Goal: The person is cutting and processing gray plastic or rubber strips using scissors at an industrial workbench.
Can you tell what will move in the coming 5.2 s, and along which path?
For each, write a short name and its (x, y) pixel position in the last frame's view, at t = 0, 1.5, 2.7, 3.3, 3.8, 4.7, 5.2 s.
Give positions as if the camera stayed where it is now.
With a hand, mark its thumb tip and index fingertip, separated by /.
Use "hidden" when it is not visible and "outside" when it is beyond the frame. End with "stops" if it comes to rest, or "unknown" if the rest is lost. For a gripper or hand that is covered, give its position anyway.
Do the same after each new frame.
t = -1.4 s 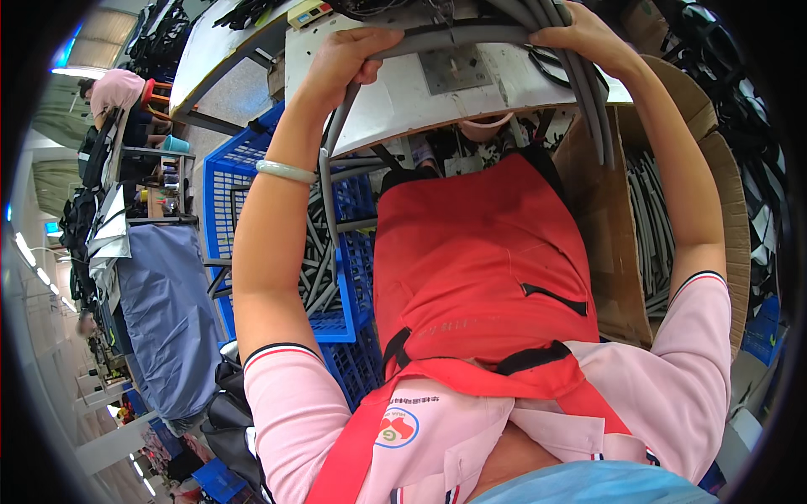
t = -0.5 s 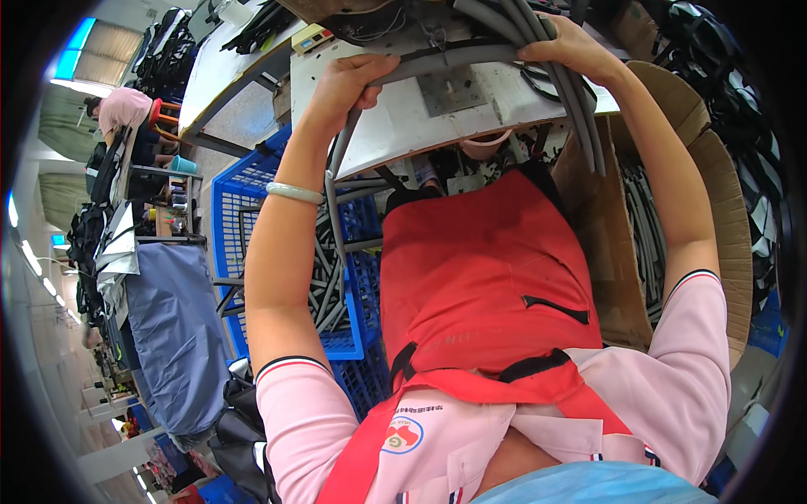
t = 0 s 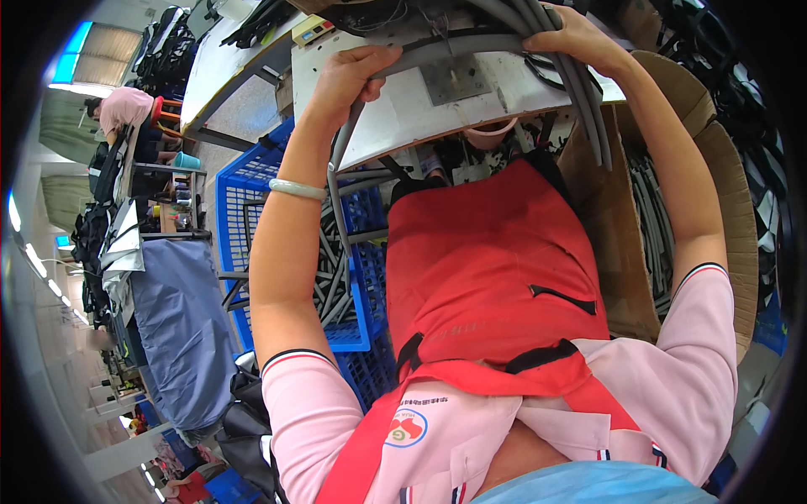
black-handled scissors: (542, 68) (542, 68) (502, 135) (493, 142) (492, 141) (552, 71) (552, 71)
long chain of linked gray strips: (362, 96) (367, 129) (397, 133) (397, 137) (398, 137) (379, 235) (442, 238)
bundle of short gray strips: (562, 58) (665, 190) hidden hidden hidden hidden hidden
left hand: (393, 52)/(400, 58) (366, 113)/(370, 117) (397, 130)/(402, 129) (403, 133)/(406, 131) (404, 133)/(407, 133) (485, 148)/(488, 145) (446, 239)/(442, 243)
right hand: (531, 45)/(532, 29) (661, 211)/(674, 195) (504, 169)/(509, 131) (490, 176)/(500, 146) (488, 166)/(501, 150) (506, 170)/(467, 151) (580, 184)/(548, 163)

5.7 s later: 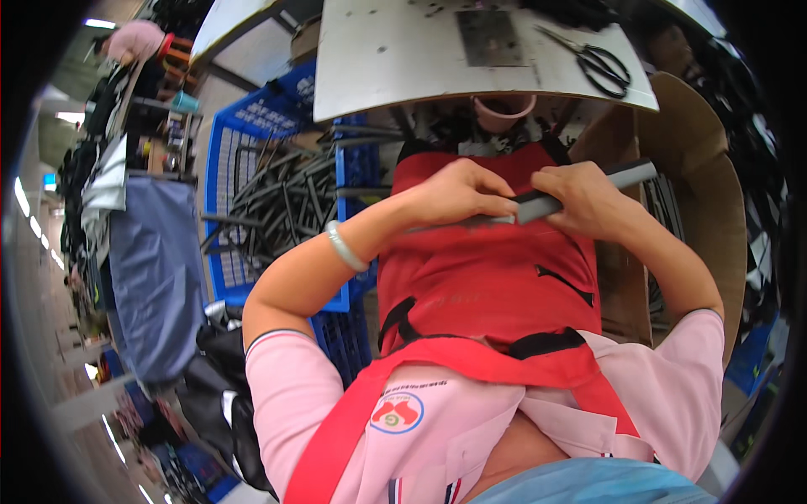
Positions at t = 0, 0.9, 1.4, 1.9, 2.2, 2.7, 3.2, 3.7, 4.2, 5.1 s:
long chain of linked gray strips: (485, 218) (468, 29) (475, 15) (446, 113) (480, 181) (481, 46) (470, 21) (449, 7) (519, 100) (476, 21)
bundle of short gray strips: hidden hidden hidden (552, 99) (561, 136) (616, 69) (608, 38) (589, 18) (539, 123) (611, 42)
left hand: (514, 202)/(511, 211) (504, 25)/(494, 25) (493, 10)/(490, 13) (491, 52)/(481, 51) (529, 81)/(527, 91) (493, 45)/(483, 41) (478, 13)/(473, 17) (466, 0)/(466, 5) (530, 72)/(522, 78) (495, 16)/(488, 18)
right hand: (554, 208)/(549, 186) (550, 41)/(542, 9) (536, 20)/outside (501, 115)/(495, 101) (494, 160)/(495, 151) (567, 69)/(571, 28) (569, 53)/(559, 6) (542, 23)/outside (478, 144)/(469, 134) (581, 47)/(586, 9)

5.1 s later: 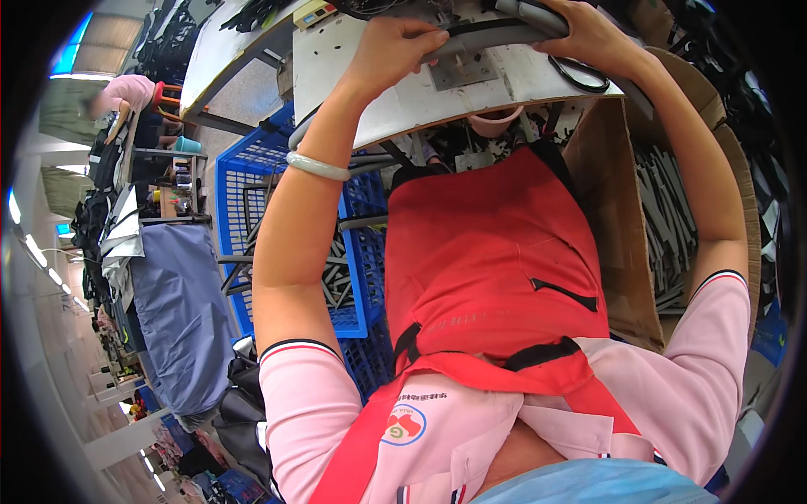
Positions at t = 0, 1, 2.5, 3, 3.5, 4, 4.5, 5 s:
long chain of linked gray strips: (429, 48) (495, 100) (402, 58) (503, 93) (433, 78) (406, 62) (370, 88) (430, 191)
bundle of short gray strips: (574, 35) (520, 148) (593, 43) (524, 137) (604, 67) (596, 52) (615, 46) (530, 140)
left hand: (445, 38)/(442, 40) (502, 74)/(500, 77) (413, 30)/(423, 31) (501, 79)/(496, 79) (444, 66)/(443, 66) (436, 37)/(438, 38) (405, 21)/(415, 25) (489, 90)/(491, 99)
right hand: (541, 50)/(541, 3) (460, 159)/(451, 149) (551, 21)/outside (480, 156)/(468, 142) (575, 67)/(576, 50) (558, 41)/(568, 30) (578, 25)/(578, 6) (512, 148)/(495, 129)

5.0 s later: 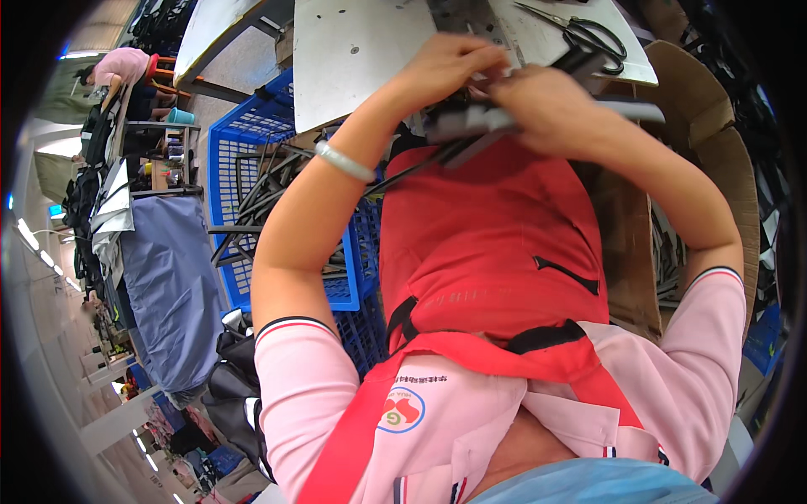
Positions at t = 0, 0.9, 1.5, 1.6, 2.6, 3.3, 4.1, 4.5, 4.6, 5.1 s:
long chain of linked gray strips: (435, 157) (426, 27) (393, 26) (375, 36) (353, 62) (370, 61) (448, 252) (416, 231) (417, 237) (469, 222)
bundle of short gray strips: (542, 113) (628, 49) (623, 33) (621, 31) (700, 177) (673, 158) hidden hidden hidden hidden
left hand: (504, 58)/(504, 69) (443, 13)/(444, 13) outside outside (355, 52)/(355, 60) (370, 57)/(376, 64) (567, 242)/(568, 231) (494, 223)/(492, 212) (485, 228)/(483, 218) (475, 218)/(472, 222)
right hand: (524, 120)/(507, 100) (599, 36)/(594, 19) (594, 22)/(586, 4) (584, 10)/outside (697, 195)/(714, 182) (661, 174)/(663, 167) (520, 253)/(519, 229) (554, 207)/(538, 192) (557, 206)/(540, 192) (542, 239)/(533, 215)

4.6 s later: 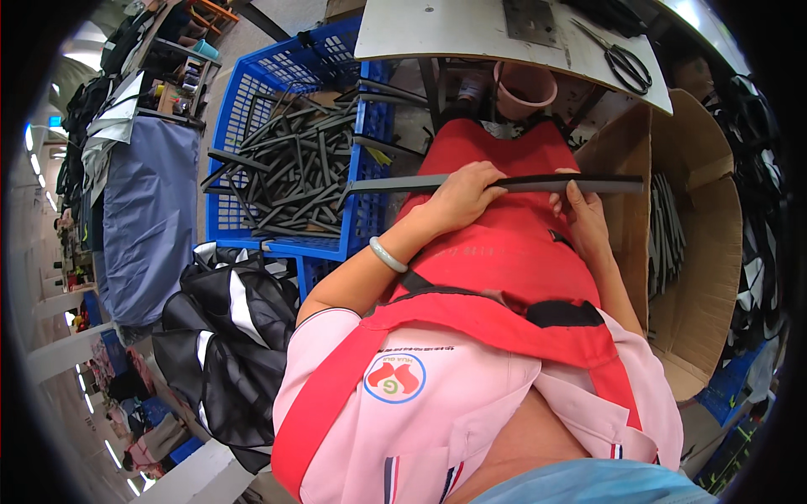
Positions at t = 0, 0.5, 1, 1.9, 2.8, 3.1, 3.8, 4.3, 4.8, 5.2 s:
long chain of linked gray strips: (435, 184) (489, 179) (483, 209) (513, 27) (514, 5) outside (470, 77) (460, 77) (519, 12) (505, 5)
bundle of short gray strips: hidden hidden hidden hidden hidden hidden (623, 73) (644, 62) (648, 50) (646, 40)
left hand: (502, 190)/(501, 181) (495, 177)/(489, 183) (563, 193)/(556, 208) (545, 26)/(537, 22) outside/(527, 0) outside (518, 49)/(512, 62) (530, 46)/(530, 50) (537, 7)/(531, 11) outside/(527, 2)
right hand: (572, 180)/(557, 169) (555, 207)/(551, 182) (579, 216)/(581, 195) (591, 51)/(592, 36) (574, 23)/outside (569, 7)/outside (564, 70)/(562, 44) (601, 60)/(599, 30) (602, 41)/(615, 28) (597, 28)/(611, 16)

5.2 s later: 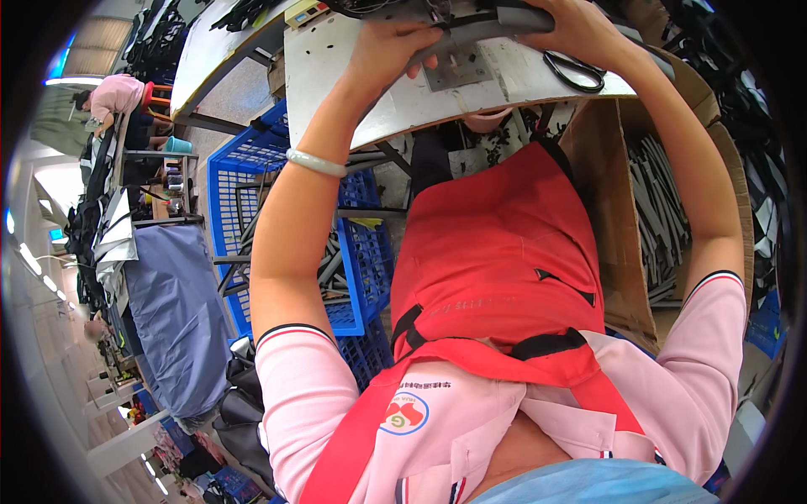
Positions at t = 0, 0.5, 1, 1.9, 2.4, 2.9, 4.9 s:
long chain of linked gray strips: (416, 57) (402, 70) (390, 85) (427, 63) (426, 46) (379, 117) (375, 118)
bundle of short gray strips: (586, 28) (568, 26) (565, 33) (564, 33) (560, 22) (539, 42) (549, 48)
left hand: (438, 33)/(440, 37) (428, 26)/(438, 37) (420, 36)/(426, 43) (441, 52)/(434, 48) (436, 35)/(433, 38) (415, 52)/(412, 52) (410, 47)/(407, 46)
right hand: (526, 40)/(537, 13) (526, 43)/(529, 11) (540, 58)/(530, 22) (553, 59)/(559, 16) (546, 46)/(550, 3) (547, 67)/(531, 23) (558, 78)/(545, 43)

